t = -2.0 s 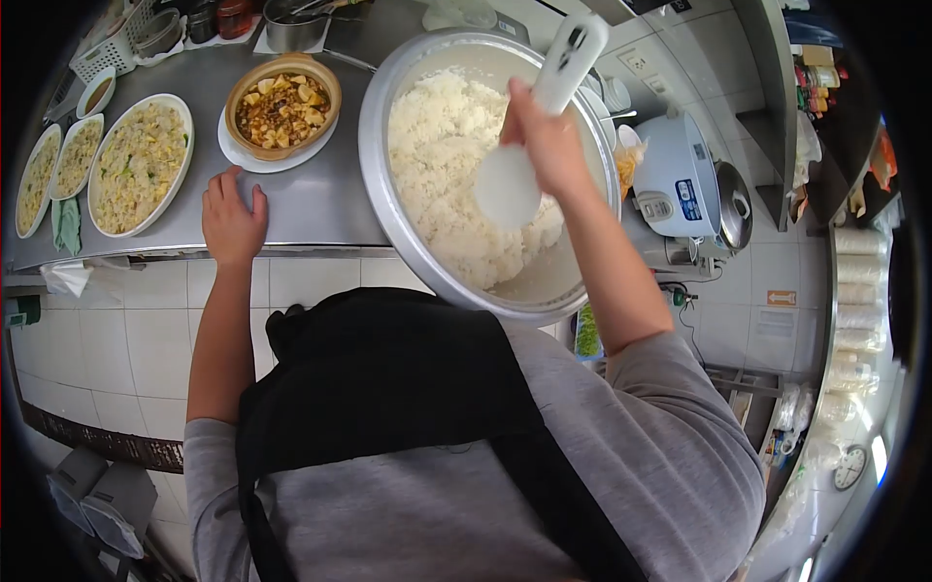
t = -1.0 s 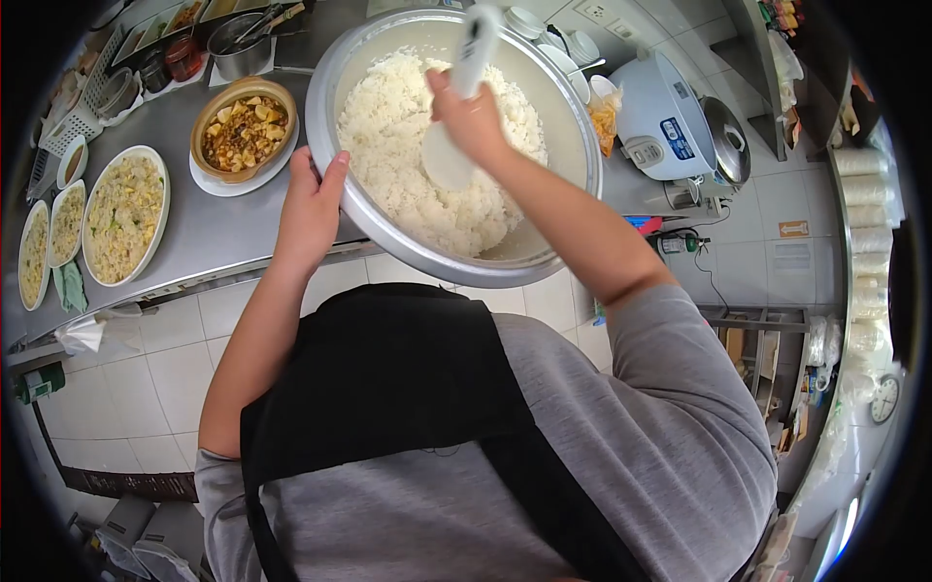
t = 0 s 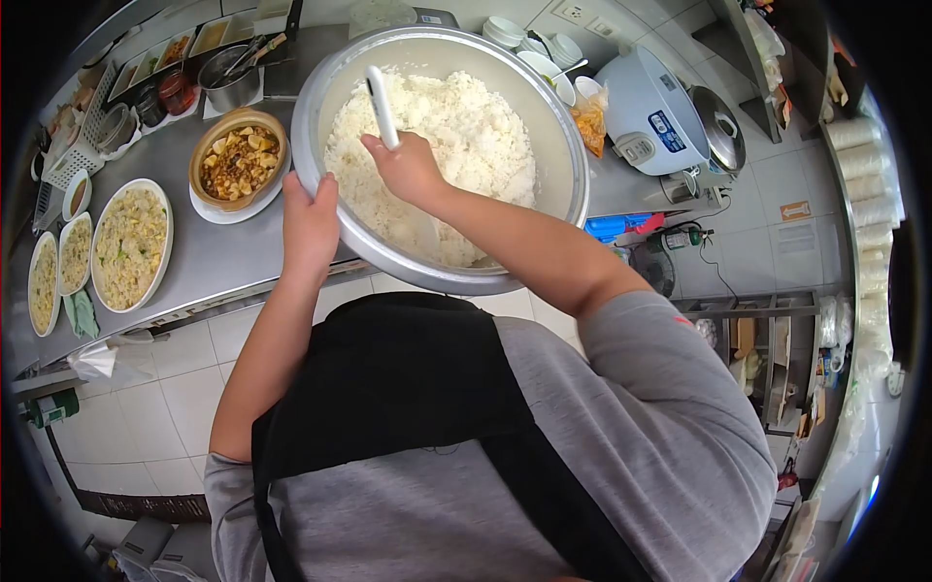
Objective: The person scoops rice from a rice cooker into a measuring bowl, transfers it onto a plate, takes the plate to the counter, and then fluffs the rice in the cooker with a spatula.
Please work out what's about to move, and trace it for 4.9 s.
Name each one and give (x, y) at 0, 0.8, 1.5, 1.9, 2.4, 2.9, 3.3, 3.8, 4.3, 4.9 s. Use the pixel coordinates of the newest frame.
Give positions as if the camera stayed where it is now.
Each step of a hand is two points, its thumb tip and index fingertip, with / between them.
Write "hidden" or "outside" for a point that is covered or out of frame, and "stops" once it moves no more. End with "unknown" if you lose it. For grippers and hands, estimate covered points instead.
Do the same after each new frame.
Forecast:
white plastic rice spatula: (400, 164) (415, 130) (414, 122) (394, 140) (403, 151) (414, 142) (417, 130) (372, 164) (373, 121) (452, 76)
left hand: (327, 173)/(318, 169) (322, 173)/(322, 171) (324, 171)/(323, 171) (322, 169)/(323, 171) (324, 169)/(325, 171) (325, 170)/(323, 169) (321, 168)/(324, 167) (320, 168)/(323, 167) (321, 172)/(322, 171) (321, 137)/(289, 122)
right hand: (368, 133)/(385, 159) (387, 104)/(403, 129) (376, 89)/(389, 113) (361, 112)/(375, 127) (360, 153)/(384, 155) (359, 150)/(372, 163) (360, 126)/(371, 152) (341, 131)/(352, 154) (351, 96)/(356, 114) (457, 42)/(448, 59)

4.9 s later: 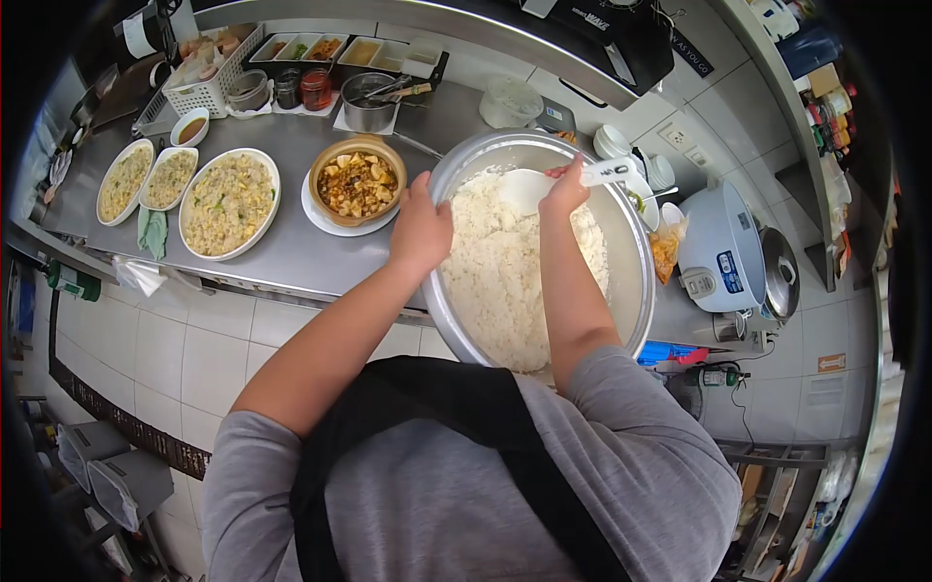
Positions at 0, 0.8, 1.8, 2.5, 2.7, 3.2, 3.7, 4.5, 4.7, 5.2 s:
white plastic rice spatula: (562, 180) (551, 180) (498, 222) (532, 267) (566, 207) (491, 221) (532, 179) (571, 179) (542, 200) (553, 186)
right hand: (575, 151)/(563, 164) (544, 157)/(547, 174) (469, 223)/(482, 236) (514, 242)/(518, 260) (528, 187)/(530, 216) (472, 191)/(478, 206) (512, 145)/(515, 167) (548, 151)/(549, 167) (538, 166)/(538, 175) (558, 156)/(553, 166)

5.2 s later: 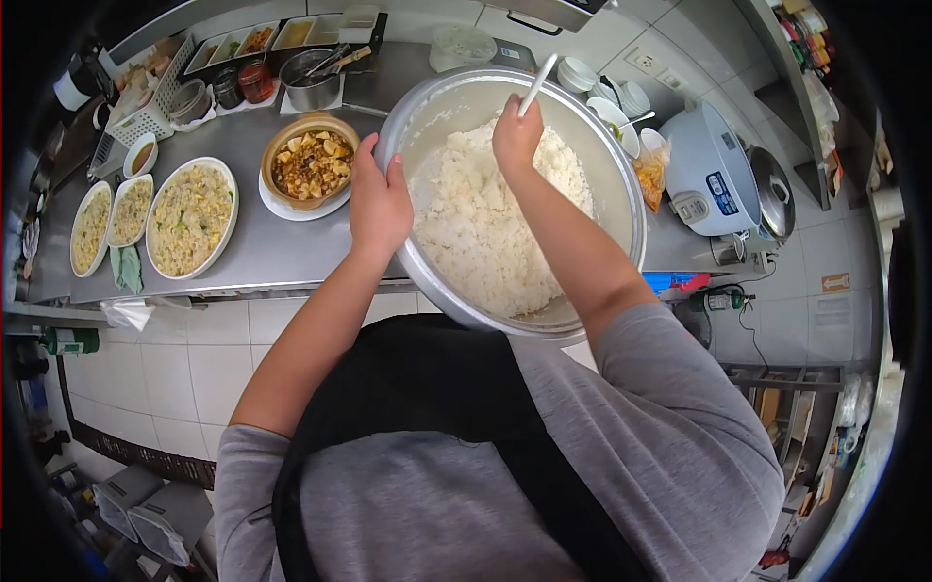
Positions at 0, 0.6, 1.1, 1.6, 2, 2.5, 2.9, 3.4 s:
white plastic rice spatula: (517, 124) (512, 145) (517, 171) (525, 168) (527, 166) (540, 122) (549, 125) (472, 165)
right hand: (517, 92)/(513, 103) (500, 102)/(495, 127) (487, 143)/(496, 152) (490, 157)/(505, 167) (489, 158)/(502, 169) (497, 121)/(503, 132) (512, 106)/(515, 134) (449, 130)/(450, 147)

